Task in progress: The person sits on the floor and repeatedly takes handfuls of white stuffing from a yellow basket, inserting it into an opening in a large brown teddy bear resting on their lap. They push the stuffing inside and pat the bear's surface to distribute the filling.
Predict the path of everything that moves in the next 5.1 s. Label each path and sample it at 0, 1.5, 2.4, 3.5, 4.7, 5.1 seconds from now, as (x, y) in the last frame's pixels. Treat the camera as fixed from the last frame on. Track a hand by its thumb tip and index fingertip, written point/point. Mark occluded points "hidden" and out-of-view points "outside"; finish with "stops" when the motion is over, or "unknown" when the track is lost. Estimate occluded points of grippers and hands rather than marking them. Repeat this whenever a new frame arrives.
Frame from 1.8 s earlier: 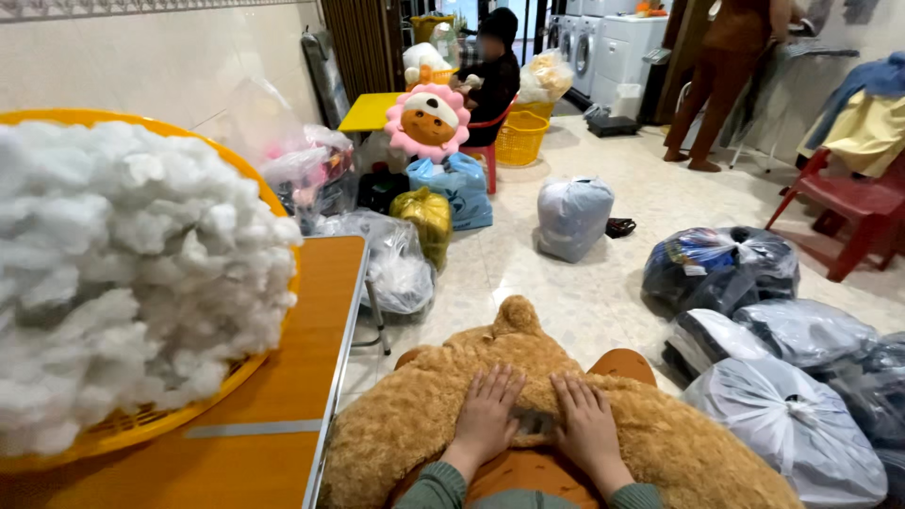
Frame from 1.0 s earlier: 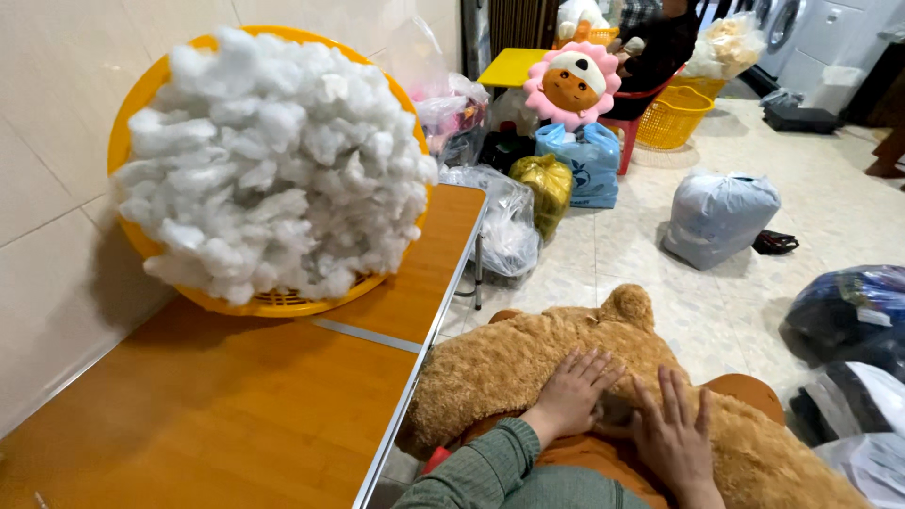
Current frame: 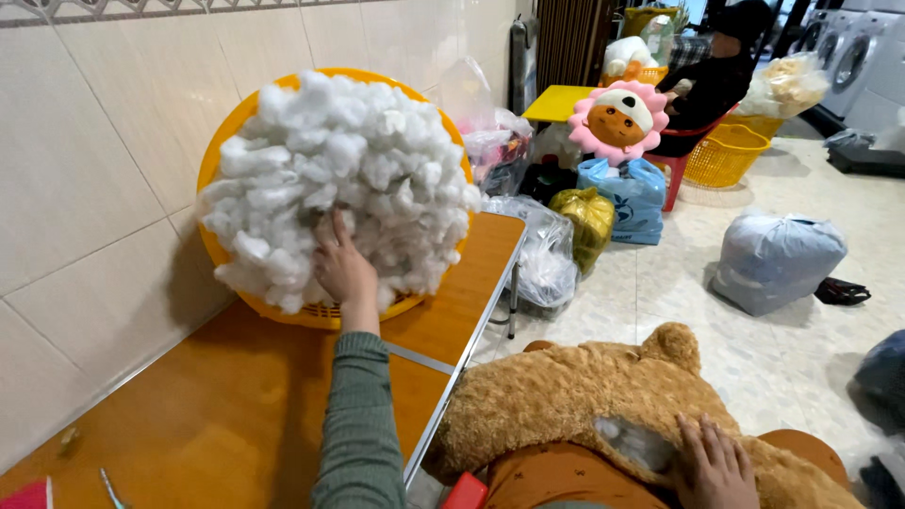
large brown teddy bear: (629, 404) (629, 404) (675, 427) (704, 428) (682, 422) (688, 428)
handful of white stuffing: hidden (424, 331) (638, 441) (680, 473) hidden (674, 467)
left hand: (356, 257)/(333, 212) (430, 324)/(389, 301) (617, 421)/(627, 419) (665, 418)/(691, 391) (648, 430)/(650, 412) (650, 413)/(650, 409)
right hand: (671, 464)/(683, 413) (676, 467)/(688, 421) (691, 471)/(724, 427) (698, 481)/(721, 420) (719, 450)/(725, 403) (681, 481)/(721, 425)

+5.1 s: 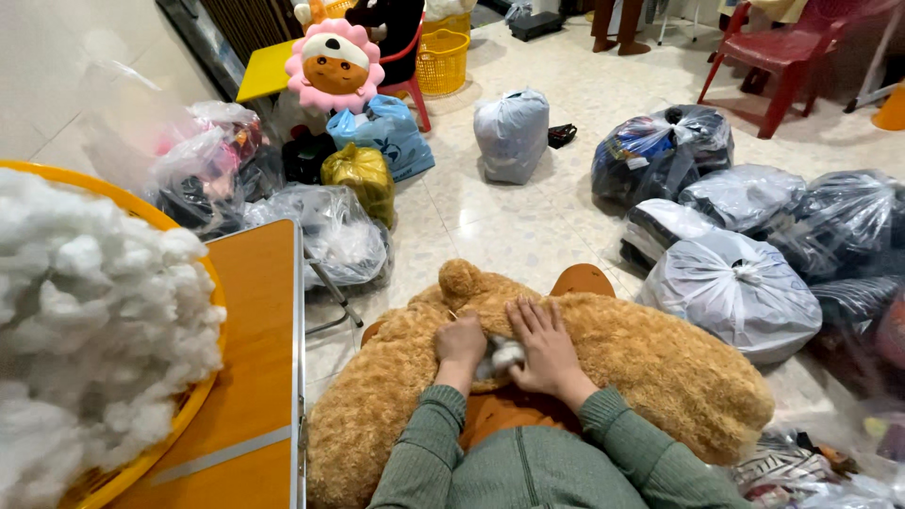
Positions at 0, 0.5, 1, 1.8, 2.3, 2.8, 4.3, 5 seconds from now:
left hand: (472, 324)/(471, 320) (496, 356)/(474, 313) (490, 361)/(479, 313) stops
right hand: (512, 365)/(513, 304) (517, 333)/(520, 310) (502, 370)/(502, 306) (511, 359)/(502, 303) (516, 340)/(511, 300) (532, 329)/(510, 298) (484, 345)/(481, 309) (497, 350)/(487, 317)

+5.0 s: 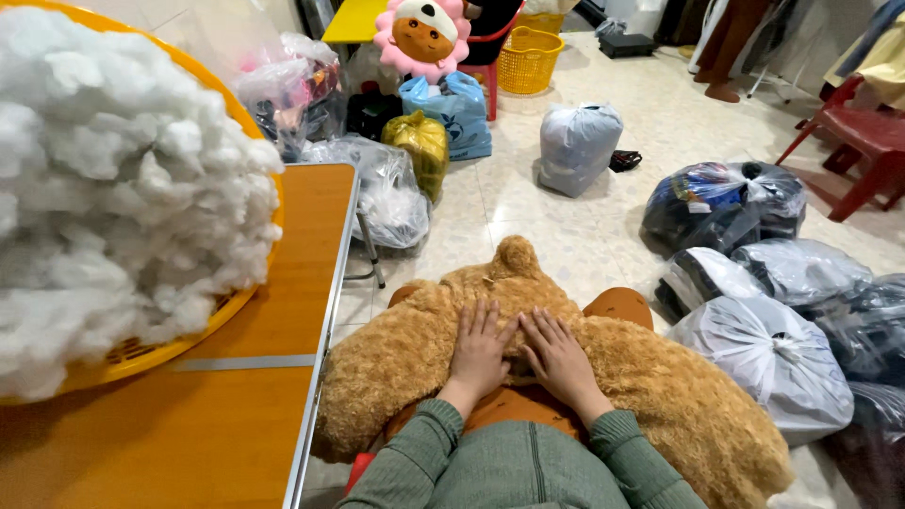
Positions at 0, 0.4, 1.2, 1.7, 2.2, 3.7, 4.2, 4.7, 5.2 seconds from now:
large brown teddy bear: (520, 320) (514, 308) (490, 316) (490, 316) (490, 316) (490, 316) (515, 321) stops
large handful of white stuffing: hidden hidden hidden hidden (142, 349) (296, 333) (521, 382) (509, 371) (512, 373)
left hand: (509, 361)/(516, 314) (509, 363)/(515, 314) (449, 314)/(420, 276) (29, 300)/outside (211, 365)/(148, 357) (306, 349)/(291, 323) (517, 407)/(527, 374) (527, 406)/(520, 341) (480, 369)/(490, 306)
right hand: (525, 349)/(524, 314) (525, 346)/(524, 313) (527, 338)/(524, 308) (528, 336)/(524, 306) (531, 334)/(528, 305) (529, 340)/(525, 311) (552, 336)/(547, 309) (523, 359)/(528, 350) (530, 357)/(540, 323)

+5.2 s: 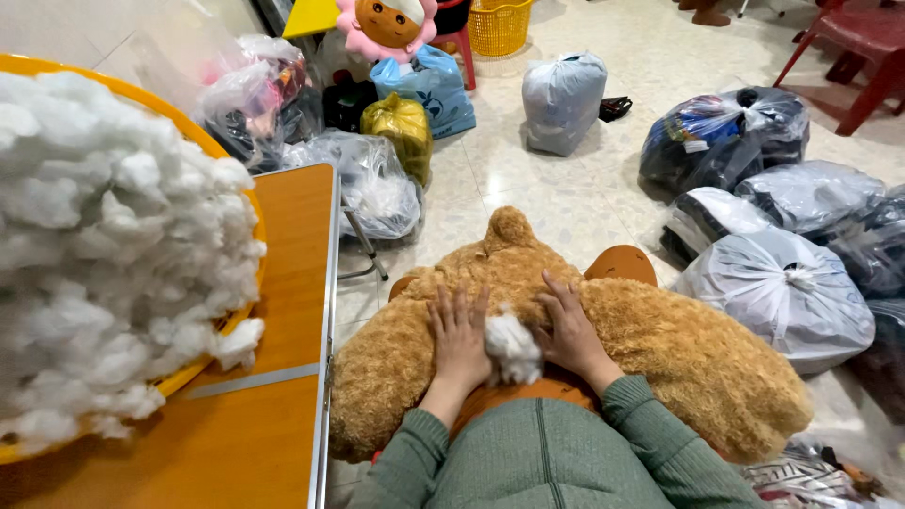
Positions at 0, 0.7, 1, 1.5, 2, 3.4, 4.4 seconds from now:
large brown teddy bear: (512, 297) (523, 276) (533, 285) (531, 288) (533, 288) (533, 297) (529, 295)
large handful of white stuffing: (512, 346) (521, 316) (532, 333) (537, 334) (542, 336) (544, 339) (541, 330)
left hand: (481, 346)/(482, 283) (493, 312)/(489, 288) (502, 345)/(518, 292) (514, 338)/(516, 318) (535, 344)/(543, 319) (519, 338)/(524, 298) (512, 315)/(510, 295)
right hand: (528, 328)/(534, 293) (551, 324)/(565, 263) (582, 302)/(570, 265) (545, 323)/(554, 272) (555, 307)/(554, 271) (550, 327)/(548, 294) (550, 326)/(547, 279)

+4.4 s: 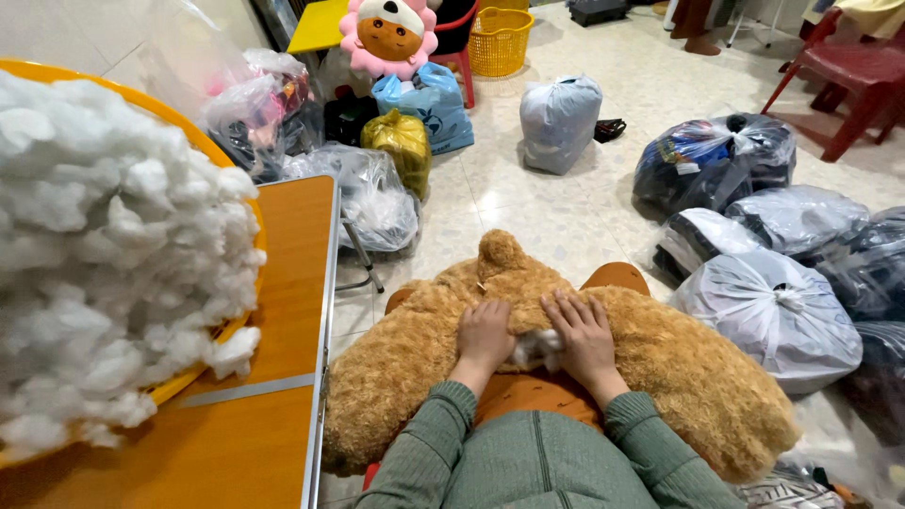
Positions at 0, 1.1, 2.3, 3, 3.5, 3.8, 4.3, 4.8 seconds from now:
large brown teddy bear: (526, 311) (525, 311) (525, 303) (522, 302) (522, 312) (522, 310) (516, 310) (495, 307)
left hand: (509, 331)/(507, 311) (511, 332)/(513, 305) (512, 334)/(508, 303) (519, 332)/(504, 308) (511, 345)/(505, 314) (511, 345)/(506, 313) (509, 345)/(504, 310) (375, 297)/(335, 276)

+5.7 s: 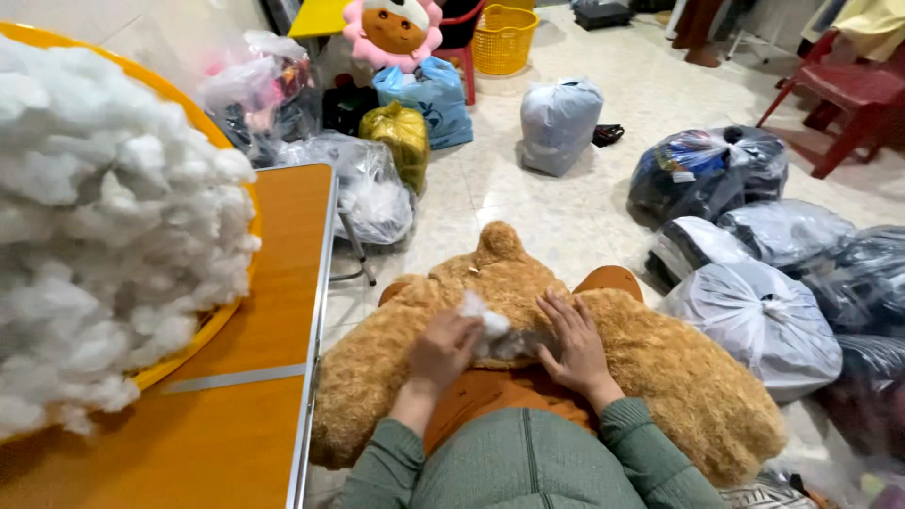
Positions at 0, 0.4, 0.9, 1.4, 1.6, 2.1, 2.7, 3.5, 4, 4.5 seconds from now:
small clump of white stuffing: (485, 320) (539, 334) (533, 340) (533, 339) (533, 338) (532, 336) hidden hidden hidden hidden
left hand: (479, 329)/(476, 323) (519, 354)/(529, 338) (519, 325)/(504, 267) (523, 341)/(509, 289) (528, 343)/(511, 291) (515, 335)/(505, 284) (529, 343)/(516, 292) (518, 348)/(514, 296) stops
right hand: (539, 346)/(540, 299) (543, 336)/(539, 303) (539, 355)/(532, 318) (550, 333)/(554, 320) (546, 329)/(555, 298) (548, 343)/(549, 296) (559, 319)/(550, 292) (545, 320)/(541, 287) (530, 338)/(536, 287) (549, 332)/(544, 295)

